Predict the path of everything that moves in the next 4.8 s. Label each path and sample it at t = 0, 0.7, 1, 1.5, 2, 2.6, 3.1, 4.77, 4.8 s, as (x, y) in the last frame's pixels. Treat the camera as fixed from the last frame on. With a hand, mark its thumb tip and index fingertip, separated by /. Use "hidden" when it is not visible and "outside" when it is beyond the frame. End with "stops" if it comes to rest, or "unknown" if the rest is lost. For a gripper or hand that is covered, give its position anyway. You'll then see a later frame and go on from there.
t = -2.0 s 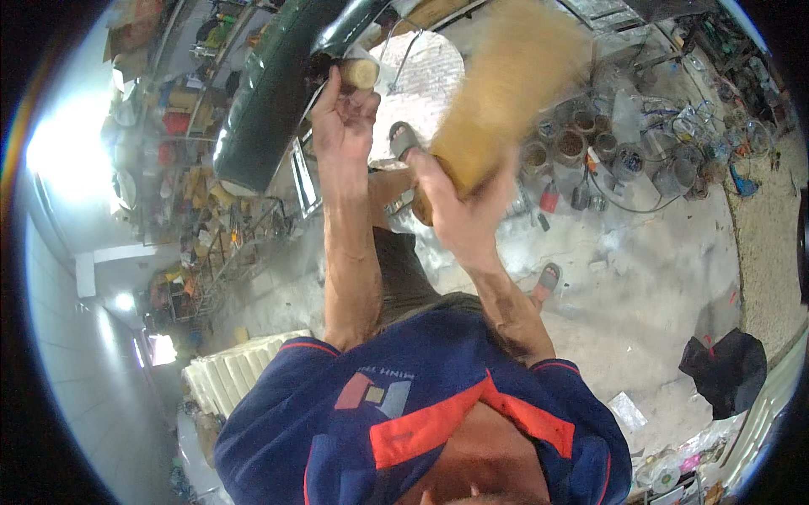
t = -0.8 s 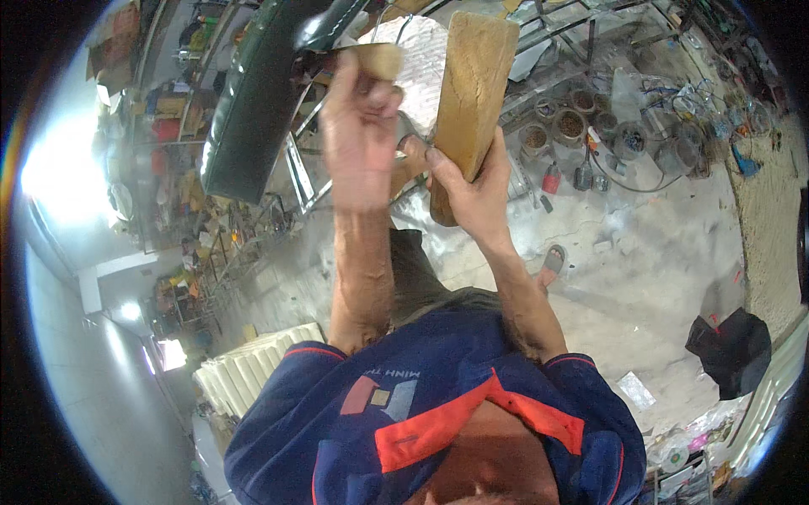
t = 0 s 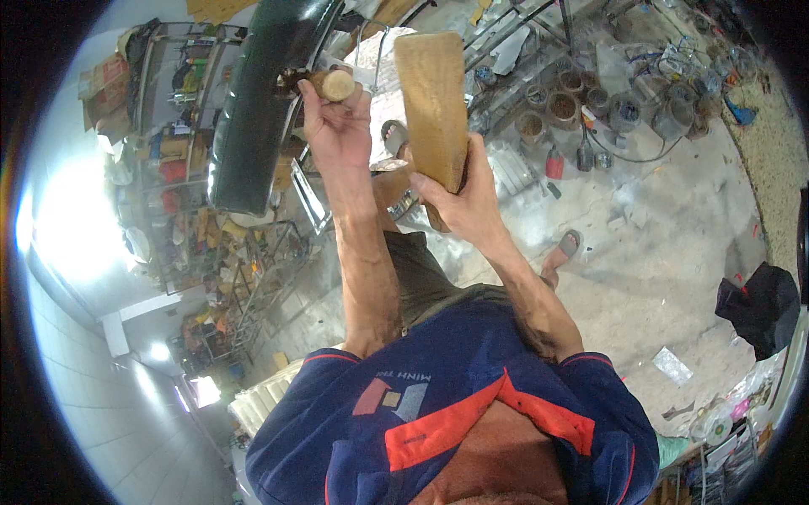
wooden block mallet: (435, 116) (426, 92) (431, 85) (493, 87) (479, 82) (464, 84) (408, 95) (378, 107) (392, 98)
left hand: (298, 86)/(325, 69) (294, 85)/(318, 70) (300, 86)/(321, 72) (303, 82)/(329, 71) (298, 85)/(328, 73) (303, 88)/(322, 75) (299, 94)/(317, 84) stops
right hand: (414, 175)/(441, 140) (394, 164)/(428, 123) (382, 162)/(428, 116) (391, 164)/(446, 115) (424, 137)/(459, 110) (421, 137)/(453, 112) (383, 168)/(420, 124) (381, 175)/(408, 132) (380, 175)/(413, 133)

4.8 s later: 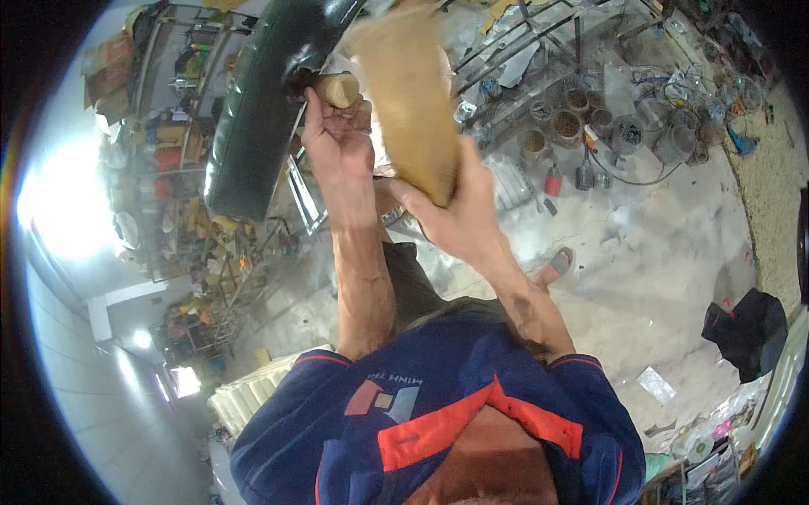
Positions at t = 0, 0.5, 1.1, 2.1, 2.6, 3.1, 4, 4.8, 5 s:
wooden block mallet: (413, 104) (439, 111) (483, 103) (387, 104) (530, 147) (486, 107) (446, 129) (445, 130) (425, 115)
wooden-handled chisel: (329, 87) (327, 81) (339, 79) (327, 72) (333, 75) (350, 83) (341, 75) (333, 71) (330, 69)
left hand: (302, 88)/(327, 76) (303, 86)/(325, 75) (305, 80)/(337, 65) (315, 81)/(338, 68) (305, 79)/(325, 65) (322, 82)/(352, 69) (314, 76)/(338, 66) (306, 72)/(328, 66) (299, 71)/(325, 61)
right hand: (394, 185)/(431, 142) (387, 166)/(413, 130) (435, 163)/(466, 134) (379, 171)/(413, 134) (384, 174)/(422, 140) (417, 173)/(462, 137) (412, 189)/(449, 162) (411, 191)/(445, 161) (390, 183)/(430, 154)

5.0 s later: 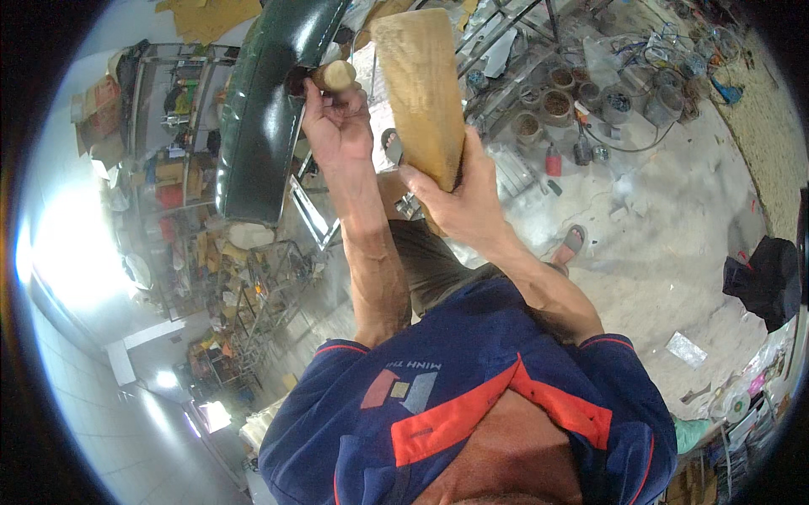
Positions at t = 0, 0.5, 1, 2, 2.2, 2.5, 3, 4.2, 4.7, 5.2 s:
wooden block mallet: (423, 104) (409, 100) (422, 85) (438, 88) (449, 86) (457, 85) (474, 85) (523, 107) (523, 107) (520, 87)
wooden-handled chisel: (326, 77) (329, 82) (328, 81) (343, 83) (351, 81) (341, 81) (336, 78) (394, 122) (381, 115) (349, 90)
left hand: (297, 83)/(320, 69) (305, 87)/(320, 75) (299, 88)/(322, 77) (324, 90)/(349, 74) (326, 86)/(353, 69) (314, 88)/(341, 70) (314, 87)/(329, 66) (447, 143)/(424, 124) (405, 123)/(403, 114) (342, 87)/(358, 79)
right hand: (401, 171)/(433, 141) (380, 164)/(421, 130) (398, 157)/(429, 120) (412, 149)/(443, 120) (423, 144)/(452, 120) (434, 138)/(460, 115) (453, 127)/(472, 104) (499, 150)/(511, 127) (502, 148)/(514, 131) (500, 128)/(511, 108)

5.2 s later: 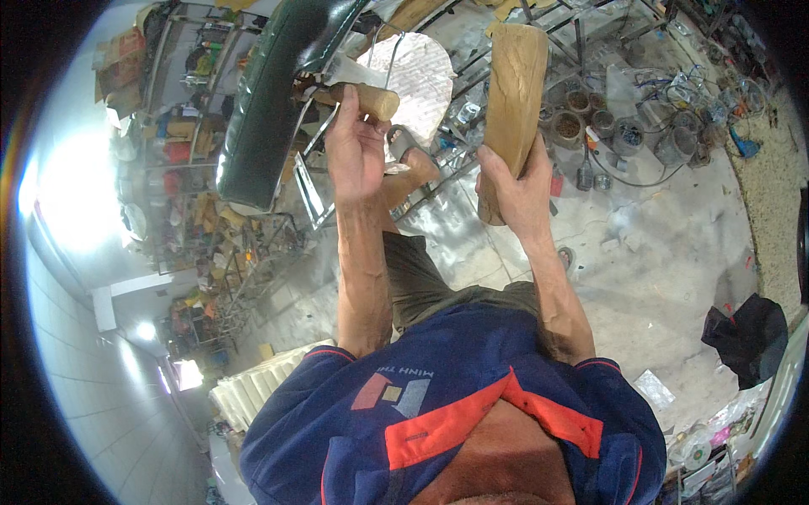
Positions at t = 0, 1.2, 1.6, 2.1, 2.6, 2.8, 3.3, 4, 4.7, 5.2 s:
wooden block mallet: (512, 114) (495, 116) (498, 100) (456, 96) (381, 105) (429, 102) (421, 90) (526, 138) (373, 108) (384, 114)
wooden-handled chisel: (349, 95) (336, 81) (339, 79) (336, 78) (328, 80) (333, 78) (331, 84) (333, 79) (327, 87) (328, 85)
left hand: (342, 91)/(359, 85) (309, 80)/(329, 73) (314, 80)/(331, 75) (308, 79)/(326, 72) (302, 79)/(323, 72) (301, 79)/(326, 71) (301, 82)/(322, 75) (305, 80)/(322, 69) (306, 93)/(324, 85) (300, 83)/(324, 76)
right hand: (484, 151)/(501, 132) (391, 174)/(436, 135) (409, 172)/(458, 129) (405, 157)/(447, 125) (377, 168)/(408, 135) (370, 168)/(412, 134) (379, 158)/(423, 120) (386, 164)/(413, 130) (382, 168)/(401, 141) (370, 160)/(395, 142)

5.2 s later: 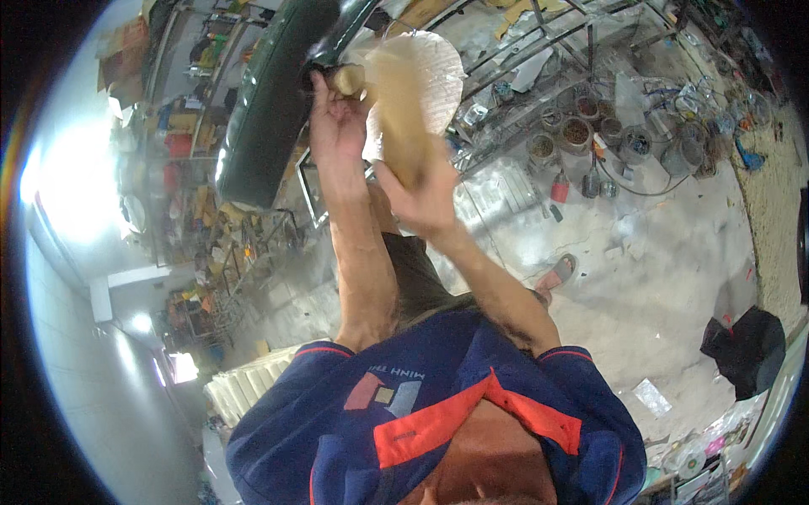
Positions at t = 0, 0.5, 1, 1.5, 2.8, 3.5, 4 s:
wooden block mallet: (399, 114) (522, 177) (440, 101) (450, 125) (345, 30) outside outside
left hand: (310, 76)/(336, 70) (310, 72)/(334, 68) (307, 82)/(333, 76) (311, 82)/(331, 78) (323, 81)/(340, 80) (322, 72)/(337, 77) (330, 75)/(345, 80)
right hand: (383, 162)/(410, 144) (387, 176)/(425, 147) (392, 167)/(420, 139) (423, 159)/(443, 137) (292, 10)/outside (301, 11)/outside (293, 23)/outside

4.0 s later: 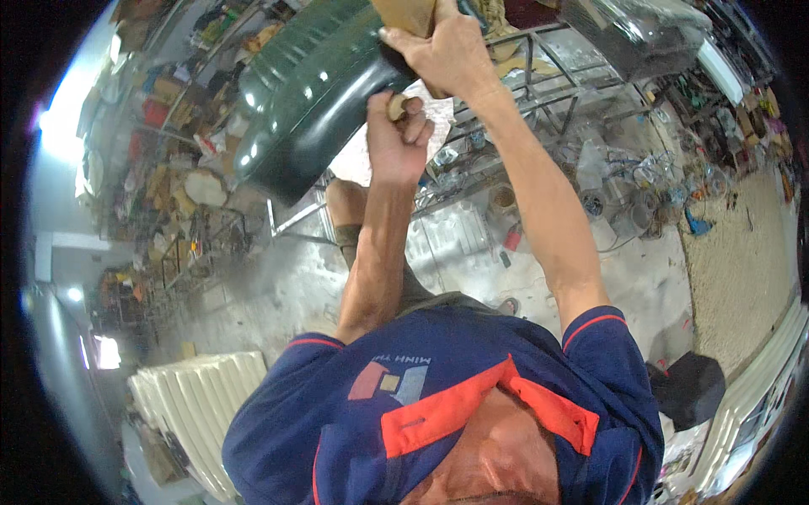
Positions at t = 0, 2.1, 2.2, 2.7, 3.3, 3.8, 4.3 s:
wooden block mallet: (411, 19) (521, 205) (523, 203) (529, 199) (517, 181) (500, 176) (516, 185)
wooden-handled chisel: (396, 107) (419, 135) (421, 124) (400, 105) (391, 97) (428, 147) (431, 165)
left hand: (385, 95)/(398, 105) (416, 144)/(438, 134) (411, 127)/(434, 118) (380, 98)/(403, 90) (369, 88)/(390, 85) (444, 166)/(445, 154) (457, 207)/(456, 179)
right hand: (381, 36)/(430, 16) (507, 215)/(510, 210) (509, 213)/(510, 209) (514, 210)/(515, 206) (497, 202)/(508, 188) (473, 215)/(491, 190) (492, 214)/(499, 195)

